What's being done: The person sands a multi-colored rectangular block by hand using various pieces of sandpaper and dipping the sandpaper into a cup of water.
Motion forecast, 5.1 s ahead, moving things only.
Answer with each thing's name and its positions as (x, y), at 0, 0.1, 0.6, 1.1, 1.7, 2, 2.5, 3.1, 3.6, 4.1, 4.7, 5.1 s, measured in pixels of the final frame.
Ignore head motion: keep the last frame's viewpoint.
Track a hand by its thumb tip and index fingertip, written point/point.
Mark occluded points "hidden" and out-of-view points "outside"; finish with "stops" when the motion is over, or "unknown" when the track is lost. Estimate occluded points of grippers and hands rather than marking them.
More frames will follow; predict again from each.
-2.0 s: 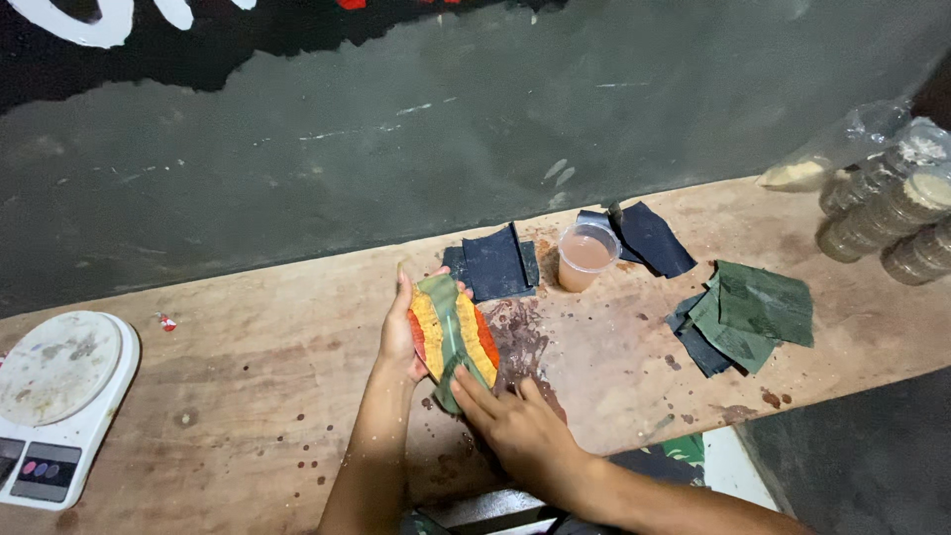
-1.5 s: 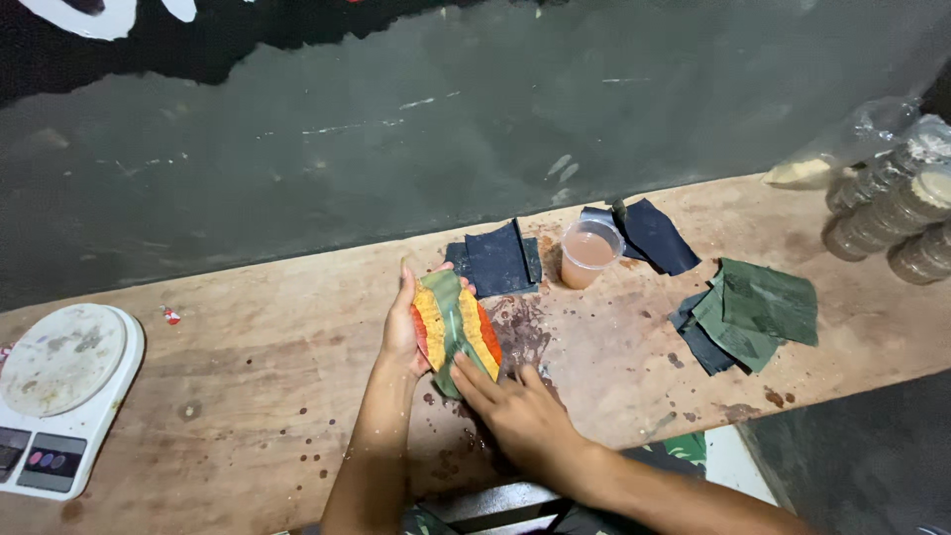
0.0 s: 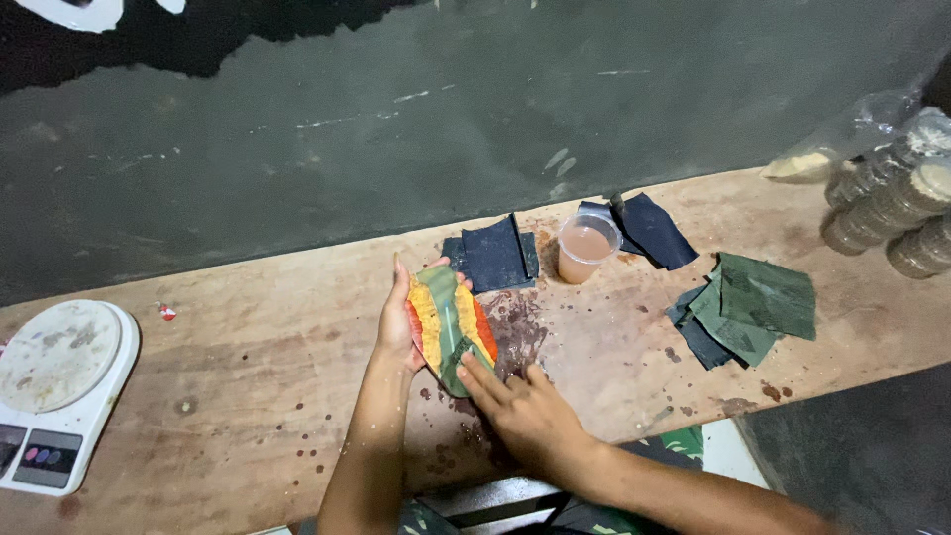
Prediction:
folded green sandpaper piece: (464, 366) (468, 357) (458, 377) (457, 384) (479, 387) (478, 368) (466, 382) (490, 358) (481, 349) (474, 320) (471, 310) (485, 345)
right hand: (489, 419)/(461, 372) (491, 407)/(468, 352) (492, 417)/(453, 379) (478, 421)/(452, 389) (513, 427)/(473, 389) (518, 412)/(475, 368) (489, 426)/(462, 387) (519, 395)/(485, 357) (514, 390)/(479, 349) (506, 364)/(476, 320) (511, 353)/(471, 311) (522, 396)/(482, 350)

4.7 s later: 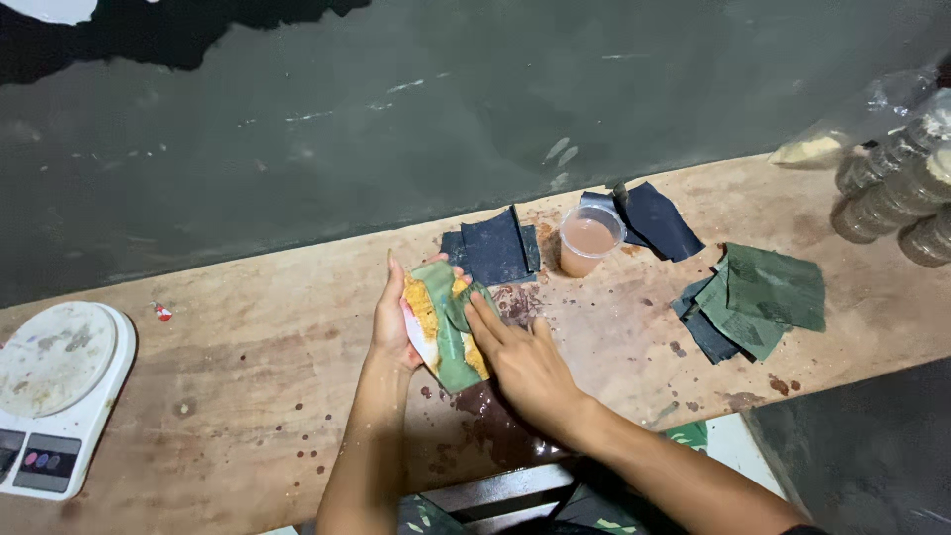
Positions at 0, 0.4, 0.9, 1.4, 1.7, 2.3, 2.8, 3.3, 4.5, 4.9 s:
folded green sandpaper piece: (470, 306) (485, 342) (471, 309) (452, 268) (475, 306) (463, 277) (472, 338) (432, 266) (437, 265) (427, 270)
left hand: (392, 260)/(446, 256) (396, 260)/(450, 256) (399, 259)/(451, 255) (407, 258)/(462, 257) (398, 258)/(458, 259) (400, 256)/(456, 256) (400, 262)/(456, 258) (360, 258)/(454, 253) (371, 253)/(451, 258) (376, 243)/(448, 254)
right hand: (512, 350)/(470, 307) (524, 393)/(481, 348) (510, 356)/(469, 311) (501, 309)/(452, 264) (512, 355)/(473, 304) (496, 323)/(459, 277) (505, 381)/(466, 341) (456, 307)/(423, 267) (463, 309)/(434, 265) (452, 315)/(416, 276)

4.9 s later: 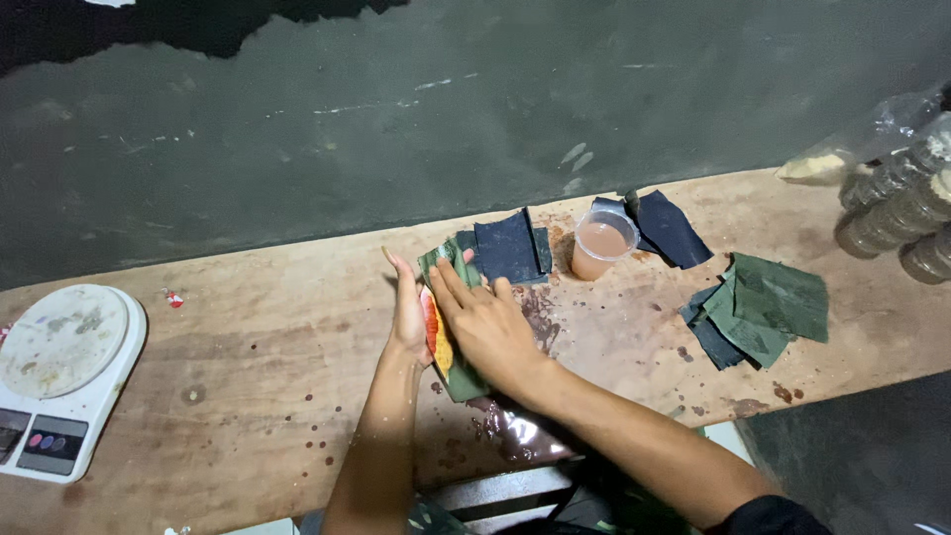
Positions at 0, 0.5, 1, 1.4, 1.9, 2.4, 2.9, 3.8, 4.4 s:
folded green sandpaper piece: (444, 267) (438, 267) (432, 278) (417, 326) (419, 327) (414, 297) (419, 319) (445, 365) (438, 377)
left hand: (398, 238)/(463, 253) (384, 246)/(468, 242) (399, 245)/(475, 238) (400, 259)/(470, 266) (383, 254)/(458, 273) stops
right hand: (467, 313)/(433, 272) (477, 300)/(432, 266) (463, 317)/(421, 283) (461, 369)/(415, 335) (469, 366)/(417, 339) (448, 343)/(411, 306) (462, 358)/(417, 325) (474, 404)/(440, 376) (465, 416)/(435, 389)

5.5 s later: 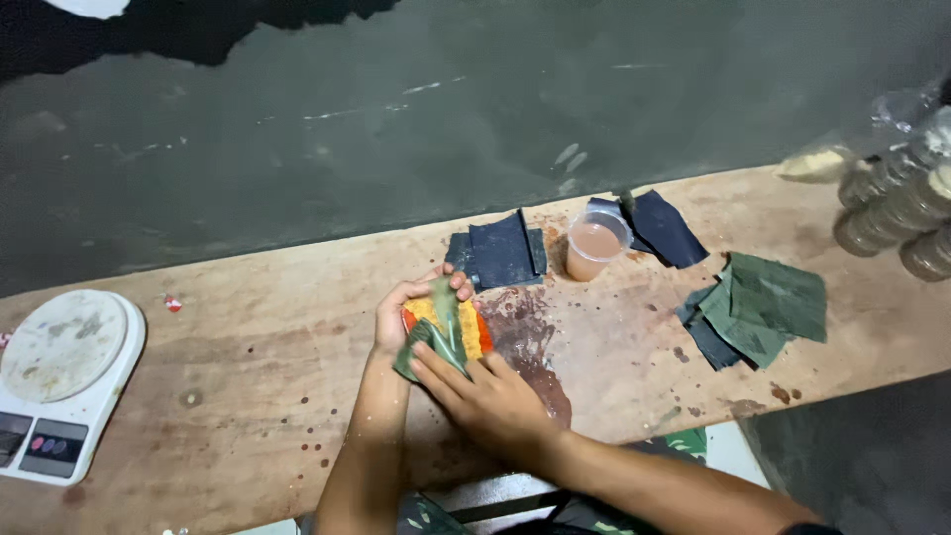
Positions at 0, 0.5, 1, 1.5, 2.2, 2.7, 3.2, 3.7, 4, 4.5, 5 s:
green, yellow and red block: (449, 334) (446, 337) (447, 340) (432, 321) (432, 318) (432, 322) (434, 322) (436, 323) (438, 327) (443, 335) (448, 330)
folded green sandpaper piece: (419, 354) (436, 388) (512, 363) (485, 333) (478, 339) (490, 323) (478, 344) (476, 343) (481, 310) (483, 315) (460, 365)
left hand: (429, 284)/(444, 273) (417, 296)/(433, 275) (413, 292)/(428, 272) (386, 287)/(391, 278) (381, 292)/(386, 281) (386, 293)/(389, 281) (385, 294)/(390, 281) (391, 295)/(395, 280) (395, 295)/(399, 282) (405, 299)/(409, 281) (410, 297)/(412, 279)
right hand: (451, 385)/(416, 362) (467, 424)/(434, 397) (550, 410)/(504, 370) (555, 419)/(483, 335) (548, 408)/(473, 341) (554, 376)/(484, 326) (519, 395)/(472, 353) (527, 381)/(470, 339) (535, 362)/(478, 309) (514, 370)/(477, 324) (511, 406)/(453, 377)

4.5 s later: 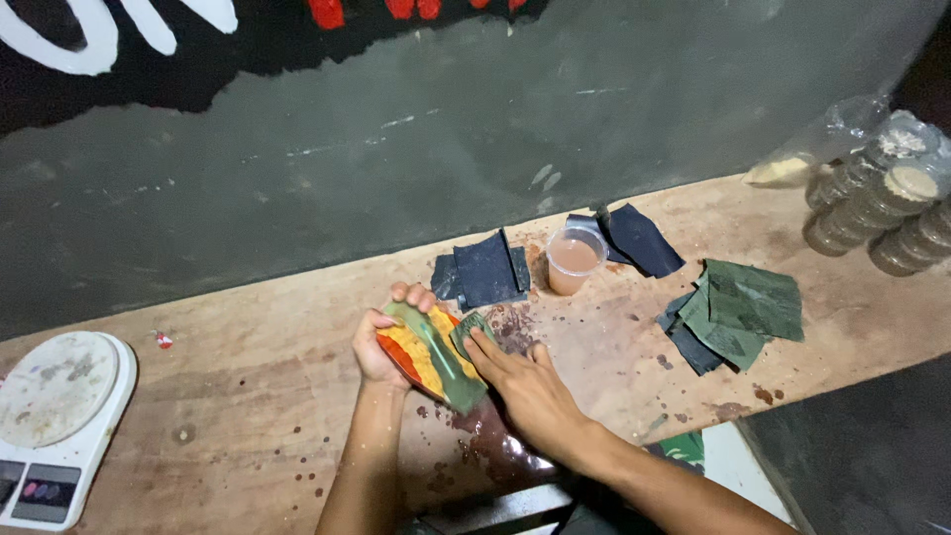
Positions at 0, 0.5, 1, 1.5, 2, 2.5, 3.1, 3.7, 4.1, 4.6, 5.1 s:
green, yellow and red block: (432, 354) (436, 349) (462, 358) (462, 347) (462, 333) (458, 345) (459, 343) (458, 347) (461, 343) stops
folded green sandpaper piece: (471, 333) (450, 383) (469, 303) (487, 303) (497, 277) (491, 276) (502, 305) (484, 312) (483, 297) (474, 313) (466, 314)
left hand: (393, 321)/(396, 303) (398, 318)/(399, 301) (431, 302)/(436, 275) (430, 302)/(434, 275) (454, 312)/(452, 282) (449, 310)/(447, 288) (441, 309)/(437, 286) (443, 307)/(444, 290) (448, 308)/(446, 290) (437, 306)/(443, 290) (434, 300)/(443, 286)
right hand: (504, 385)/(466, 341) (502, 421)/(443, 396) (495, 338)/(466, 312) (488, 320)/(482, 295) (517, 300)/(507, 278) (514, 280)/(506, 265) (493, 307)/(489, 295) (485, 345)/(468, 299) (477, 328)/(474, 295) (469, 316)/(482, 263) (469, 308)/(475, 283)

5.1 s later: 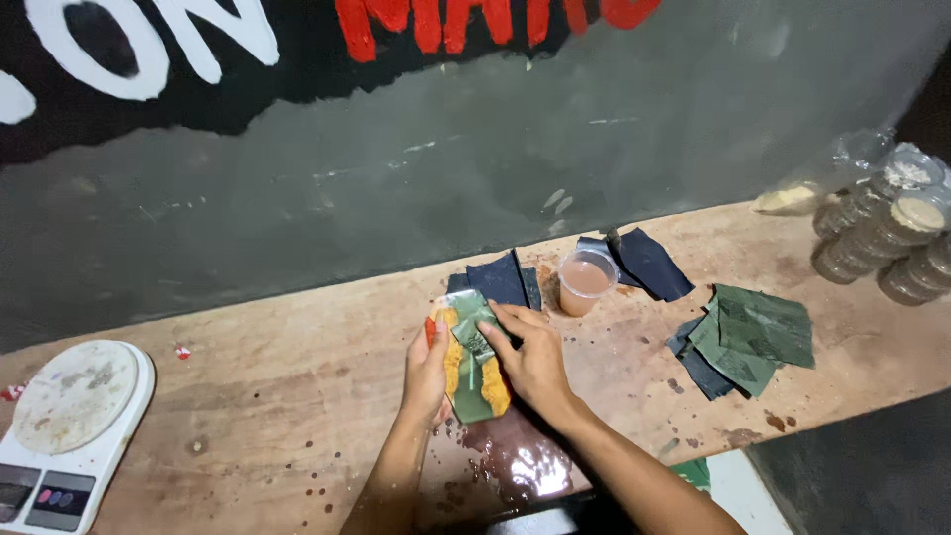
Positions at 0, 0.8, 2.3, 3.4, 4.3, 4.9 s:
folded green sandpaper piece: (477, 333) (474, 328) (463, 310) (488, 362) (482, 356) (481, 352)
left hand: (445, 319)/(454, 306) (437, 314)/(451, 345) (437, 317)/(452, 337) (433, 312)/(449, 333) (428, 313)/(444, 339) (426, 313)/(442, 338)
right hand: (479, 327)/(486, 303) (484, 327)/(484, 302) (473, 301)/(469, 279) (499, 354)/(497, 327) (497, 347)/(494, 319) (492, 343)/(490, 315)

